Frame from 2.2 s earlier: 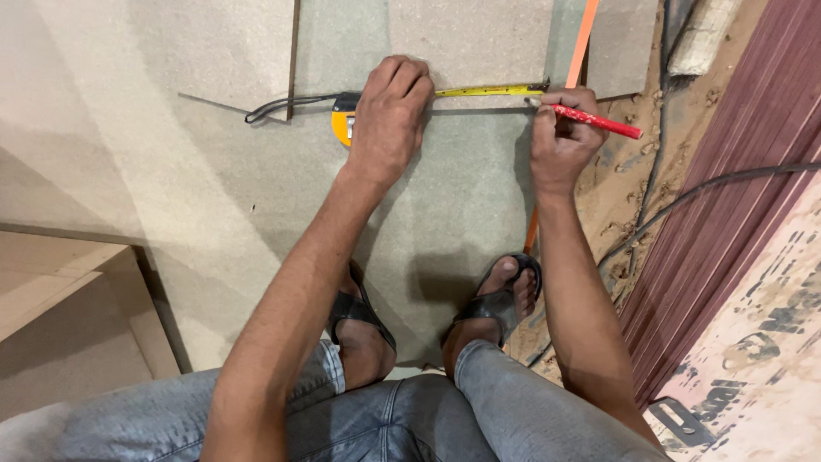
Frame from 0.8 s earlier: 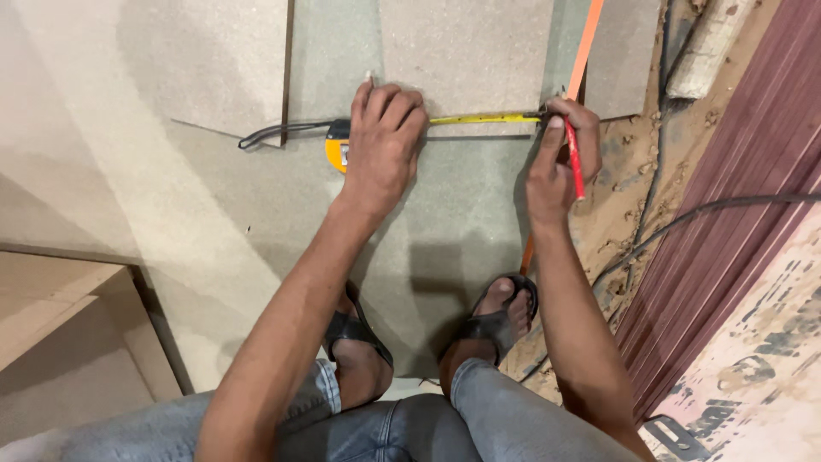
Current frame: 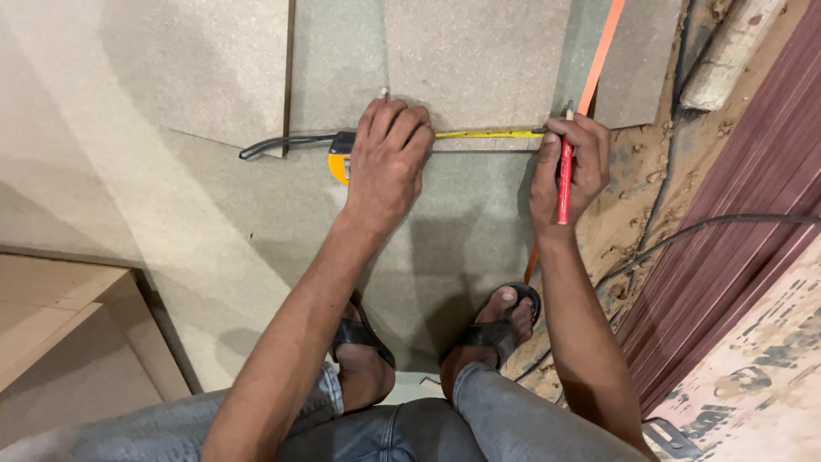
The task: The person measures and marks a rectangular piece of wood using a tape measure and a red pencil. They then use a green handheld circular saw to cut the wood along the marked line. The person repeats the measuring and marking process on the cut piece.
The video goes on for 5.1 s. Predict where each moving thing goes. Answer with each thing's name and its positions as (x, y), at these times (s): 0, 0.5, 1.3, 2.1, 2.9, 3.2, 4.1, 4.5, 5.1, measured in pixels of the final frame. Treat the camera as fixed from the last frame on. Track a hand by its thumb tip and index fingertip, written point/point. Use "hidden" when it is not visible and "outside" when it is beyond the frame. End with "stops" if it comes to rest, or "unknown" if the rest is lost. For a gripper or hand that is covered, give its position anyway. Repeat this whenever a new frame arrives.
red pencil: (566, 166) (564, 165) (569, 164) (566, 162) (584, 178) (558, 183) (575, 158) stops
right hand: (552, 133)/(554, 122) (551, 135)/(554, 123) (554, 140)/(559, 122) (554, 134)/(557, 120) (577, 149)/(571, 131) (537, 155)/(548, 148) (541, 143)/(537, 135) stops

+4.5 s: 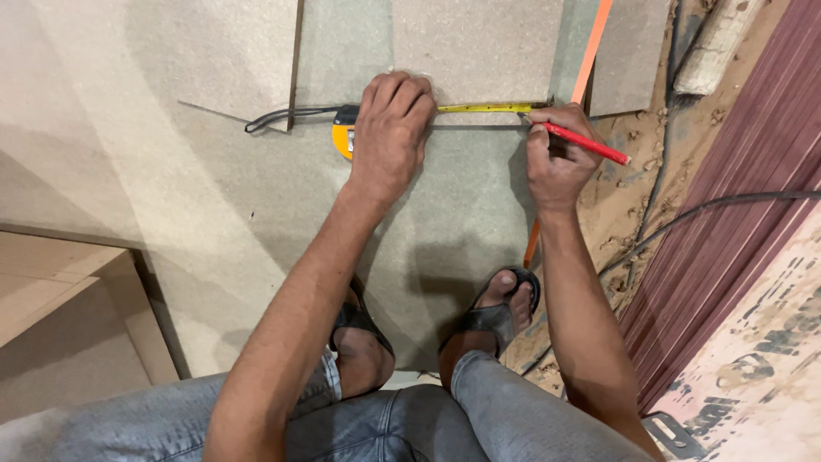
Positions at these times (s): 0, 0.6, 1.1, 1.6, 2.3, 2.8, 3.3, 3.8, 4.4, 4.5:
red pencil: (575, 139) (578, 138) (595, 138) (607, 138) (602, 134) (607, 136) (609, 131) (609, 128) (614, 129) (618, 132)
right hand: (541, 125)/(536, 118) (542, 127)/(535, 120) (556, 129)/(548, 126) (571, 126)/(568, 119) (568, 124)/(562, 120) (573, 126)/(566, 119) (575, 127)/(570, 120) (578, 126)/(571, 118) (586, 119)/(581, 117) (587, 120)/(585, 117)

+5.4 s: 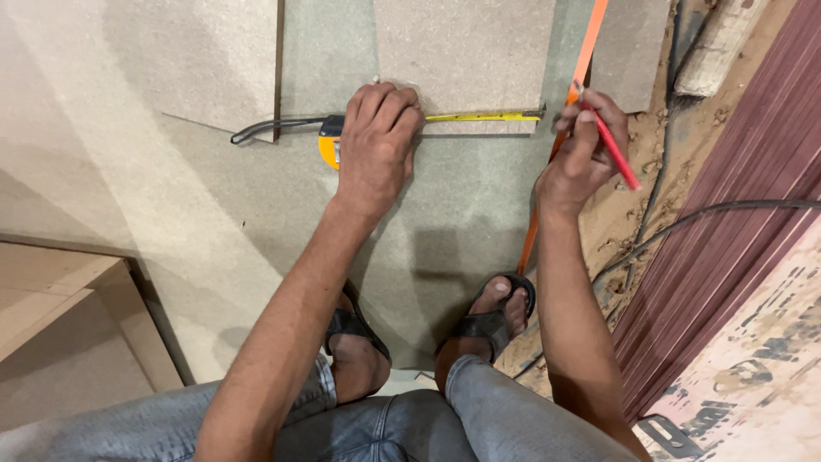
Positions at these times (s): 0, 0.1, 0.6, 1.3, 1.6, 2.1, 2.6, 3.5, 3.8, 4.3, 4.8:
red pencil: (607, 140) (599, 137) (567, 142) stops
right hand: (587, 113)/(586, 97) (583, 111)/(586, 92) (547, 115)/(548, 100) stops

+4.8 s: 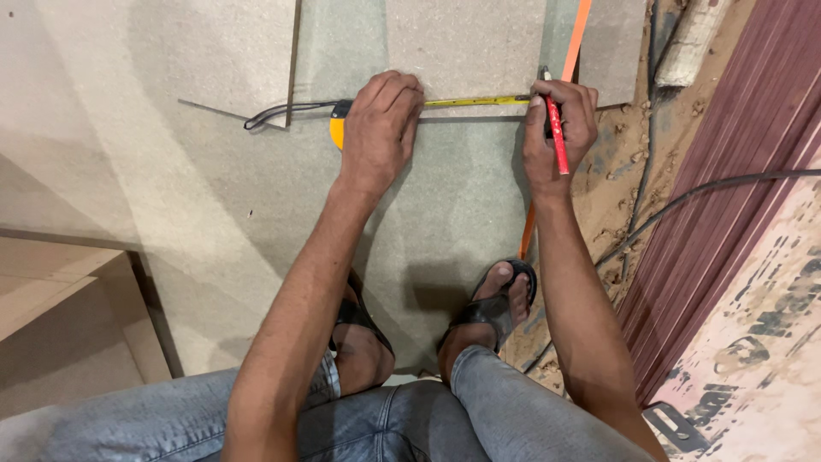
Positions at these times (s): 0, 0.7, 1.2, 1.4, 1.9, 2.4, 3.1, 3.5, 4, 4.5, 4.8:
yellow and black tape measure: (345, 126) (345, 125) (346, 124) (345, 125) (349, 124) (351, 119) (363, 102) (387, 74) (386, 64) stops
red pencil: (555, 122) (553, 117) (561, 119) (561, 118) (570, 119) (611, 121) (559, 106) (518, 166) (413, 304) (403, 317) (415, 294)
left hand: (417, 108)/(421, 95) (422, 108)/(421, 96) (422, 106)/(422, 95) (424, 106)/(422, 96) (417, 106)/(412, 91) (404, 105)/(397, 91) (415, 96)/(412, 85) (432, 55)/(426, 49) (432, 42)/(425, 42) stops
right hand: (538, 100)/(537, 86) (541, 97)/(537, 92) (548, 93)/(544, 86) (549, 92)/(544, 85) (566, 91)/(560, 84) (610, 85)/(604, 78) (542, 84)/(553, 61) (503, 137)/(490, 105) (401, 269)/(337, 226) (386, 290)/(322, 249) (400, 263)/(348, 225)

